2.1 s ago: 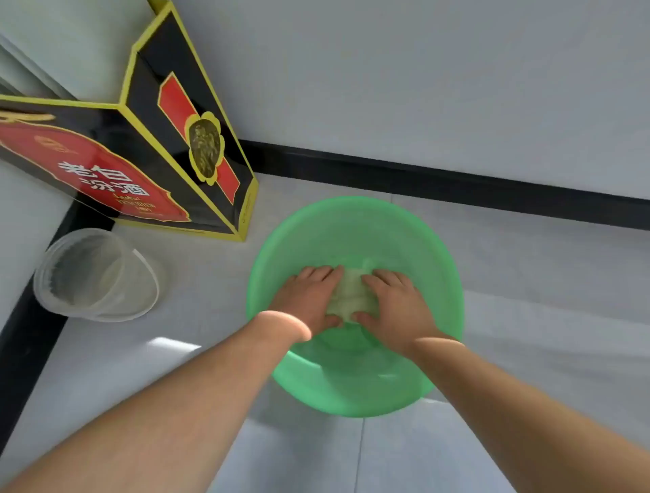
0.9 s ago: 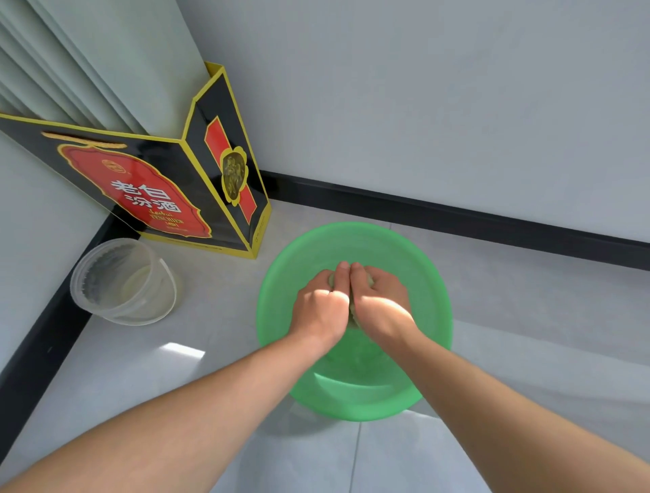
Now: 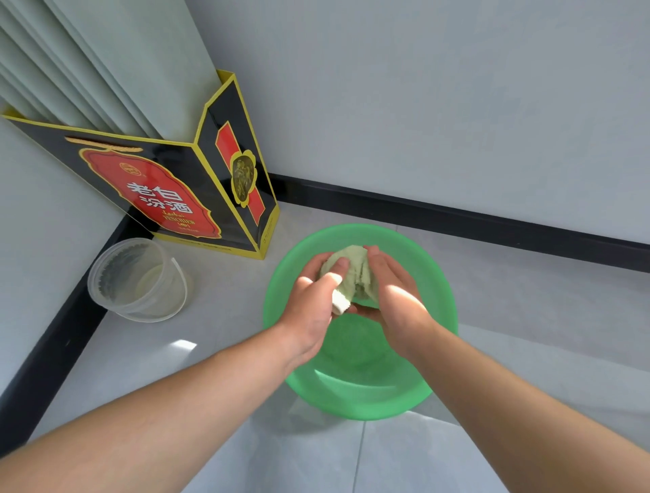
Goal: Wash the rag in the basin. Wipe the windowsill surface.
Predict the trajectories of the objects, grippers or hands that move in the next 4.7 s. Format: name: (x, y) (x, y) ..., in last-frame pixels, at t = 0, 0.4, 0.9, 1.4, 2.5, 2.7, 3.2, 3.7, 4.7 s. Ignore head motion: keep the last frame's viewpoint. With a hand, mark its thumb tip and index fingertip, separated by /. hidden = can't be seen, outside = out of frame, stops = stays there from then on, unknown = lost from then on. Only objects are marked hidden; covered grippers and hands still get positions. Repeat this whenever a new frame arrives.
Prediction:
light green rag: (351, 276) (356, 275) (356, 298) (355, 289) (361, 286) (357, 289) outside hidden hidden
left hand: (346, 263)/(350, 257) (345, 234)/(353, 267) (342, 283)/(354, 298) (346, 253)/(356, 279) (359, 260)/(348, 271) (348, 256)/(344, 280) outside unknown
right hand: (366, 250)/(355, 254) (356, 250)/(357, 264) (352, 288)/(366, 294) (355, 262)/(352, 284) (367, 270)/(364, 267) (368, 254)/(370, 252) unknown

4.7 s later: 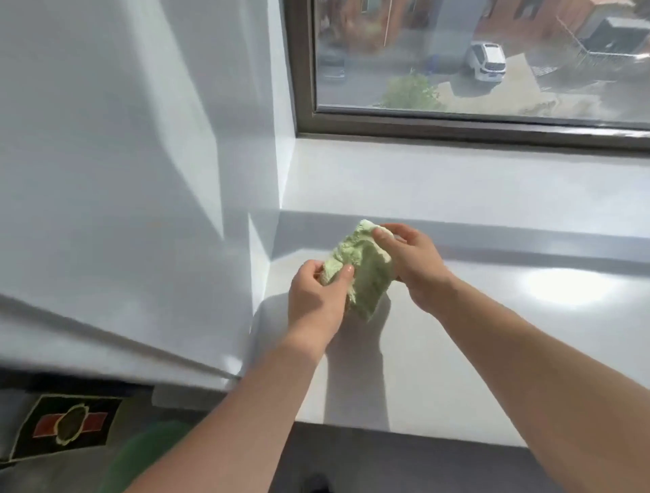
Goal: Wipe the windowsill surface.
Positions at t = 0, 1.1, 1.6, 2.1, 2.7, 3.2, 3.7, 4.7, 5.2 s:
light green rag: (363, 268) (312, 149) (333, 148) (379, 150) (328, 151) (319, 180) (361, 166) (308, 212) (329, 251)
left hand: (351, 263)/(339, 274) (326, 204)/(305, 186) (325, 206)/(303, 185) (326, 203)/(303, 184) (325, 228)/(301, 208) (326, 233)/(300, 216) (338, 237)/(311, 219) (324, 299)/(295, 278) (323, 304)/(295, 283)
right hand: (371, 231)/(372, 230) (300, 156)/(300, 134) (318, 161)/(320, 137) (366, 160)/(368, 138) (315, 163)/(310, 141) (321, 200)/(301, 181) (360, 176)/(344, 158) (306, 236)/(285, 216) (343, 274)/(315, 252)

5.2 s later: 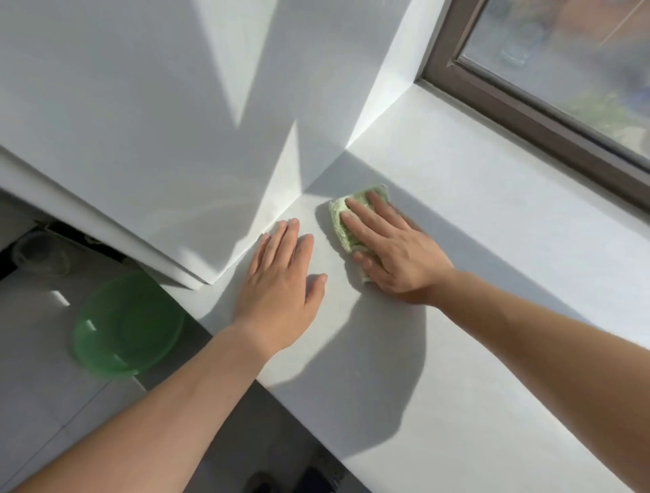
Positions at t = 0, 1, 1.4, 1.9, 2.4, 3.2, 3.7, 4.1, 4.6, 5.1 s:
light green rag: (363, 221) (420, 194) (346, 206) (329, 236) (364, 346) (278, 338) (348, 351) (418, 272) (546, 180) (599, 198)
left hand: (318, 269)/(307, 230) (315, 288)/(297, 251) (305, 339)/(270, 302) (318, 372)/(262, 341) (316, 409)/(272, 363) (368, 443)/(298, 415) (350, 437)/(290, 401) (356, 327)/(340, 282) (461, 231)/(456, 194) (462, 231)/(451, 195)
right hand: (360, 253)/(349, 213) (402, 207)/(402, 170) (330, 229)/(324, 187) (316, 264)/(304, 220) (380, 377)/(345, 344) (301, 362)/(256, 340) (375, 373)/(328, 355) (421, 301)/(393, 265) (528, 193)/(534, 161) (572, 203)/(592, 178)

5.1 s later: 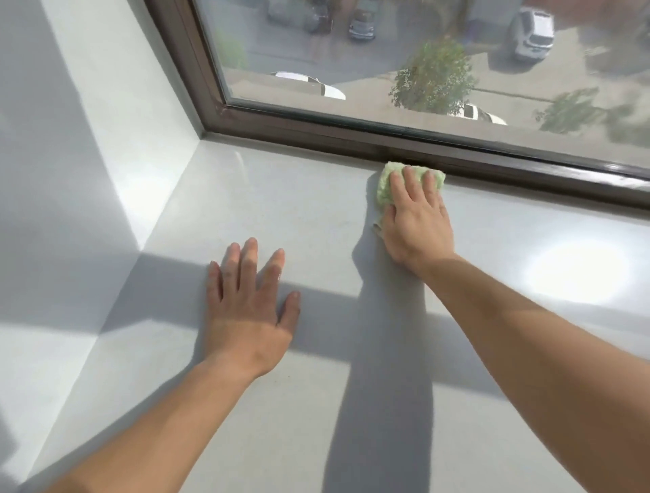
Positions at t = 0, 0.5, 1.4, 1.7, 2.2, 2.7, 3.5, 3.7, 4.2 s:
light green rag: (409, 190) (411, 208) (392, 251) (346, 279) (389, 314) (366, 342) (269, 451) (259, 490) outside
left hand: (292, 291)/(275, 251) (293, 291)/(276, 250) (250, 325)/(246, 276) (238, 327)/(239, 276) (228, 342)/(228, 287) (200, 342)/(222, 297) (168, 412)/(188, 353) (172, 454)/(207, 392) (258, 475)/(273, 410)
right hand: (388, 206)/(397, 171) (394, 225)/(399, 189) (361, 265)/(380, 229) (331, 301)/(334, 259) (361, 336)/(375, 288) (338, 367)/(358, 315) outside/(252, 431) outside/(246, 463) outside

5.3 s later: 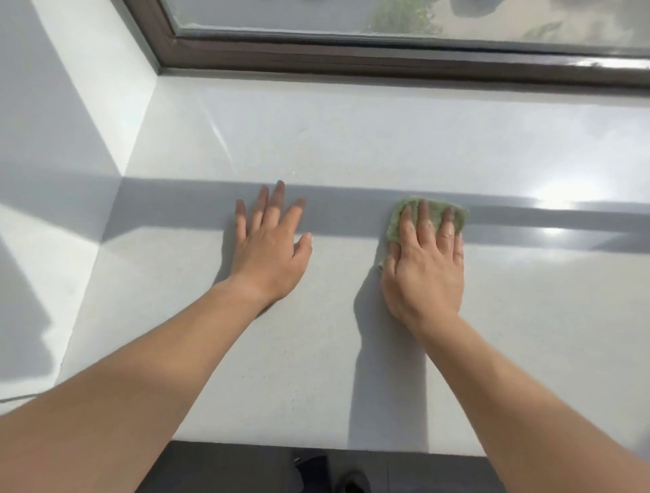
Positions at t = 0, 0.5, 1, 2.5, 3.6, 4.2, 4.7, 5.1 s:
light green rag: (426, 227) (368, 185) (349, 117) (465, 105) (477, 168) (439, 245) (426, 328) (435, 378)
left hand: (305, 229)/(299, 193) (304, 173)/(302, 145) (310, 170)/(305, 140) (370, 174)/(364, 148) (374, 186)/(365, 160) (377, 243)/(368, 209) (388, 248)/(374, 211) (403, 287)/(392, 245)
right hand: (398, 245)/(413, 206) (349, 210)/(353, 172) (335, 135)/(332, 105) (439, 123)/(448, 93) (459, 190)/(457, 155) (419, 284)/(419, 233) (419, 379)/(404, 322) (427, 426)/(413, 372)

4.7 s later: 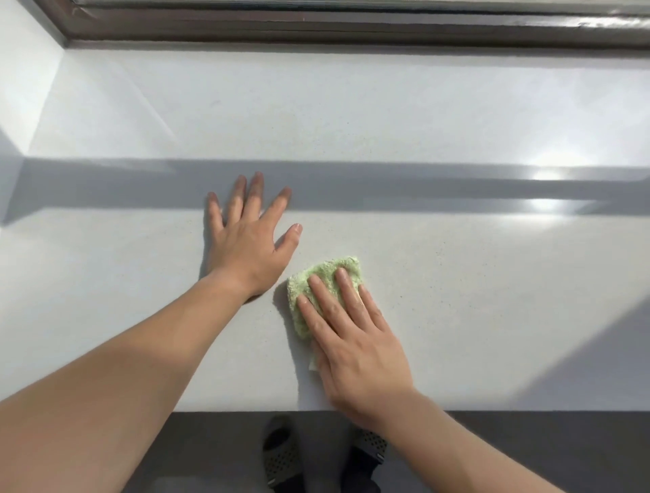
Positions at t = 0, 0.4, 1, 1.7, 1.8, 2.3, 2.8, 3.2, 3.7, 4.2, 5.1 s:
light green rag: (327, 300) (331, 347) (469, 300) (439, 219) (467, 192) (449, 142) (398, 107) (383, 72) (449, 74) (506, 72) (508, 142)
left hand: (294, 224)/(284, 187) (307, 261)/(299, 220) (331, 250)/(320, 210) (354, 240)/(346, 205) (354, 230)/(344, 205) (358, 192)/(345, 175) (360, 147)/(348, 124) (373, 143)/(355, 109) (372, 140)/(355, 107) (370, 140)/(353, 109) (425, 196)/(401, 159)
right hand: (318, 349)/(305, 295) (322, 393)/(310, 343) (437, 329)/(451, 277) (429, 248)/(419, 208) (441, 219)/(450, 175) (419, 168)/(422, 131) (382, 141)/(377, 99) (366, 95)/(362, 65) (438, 95)/(435, 65) (477, 95)/(490, 60) (484, 174)/(485, 134)

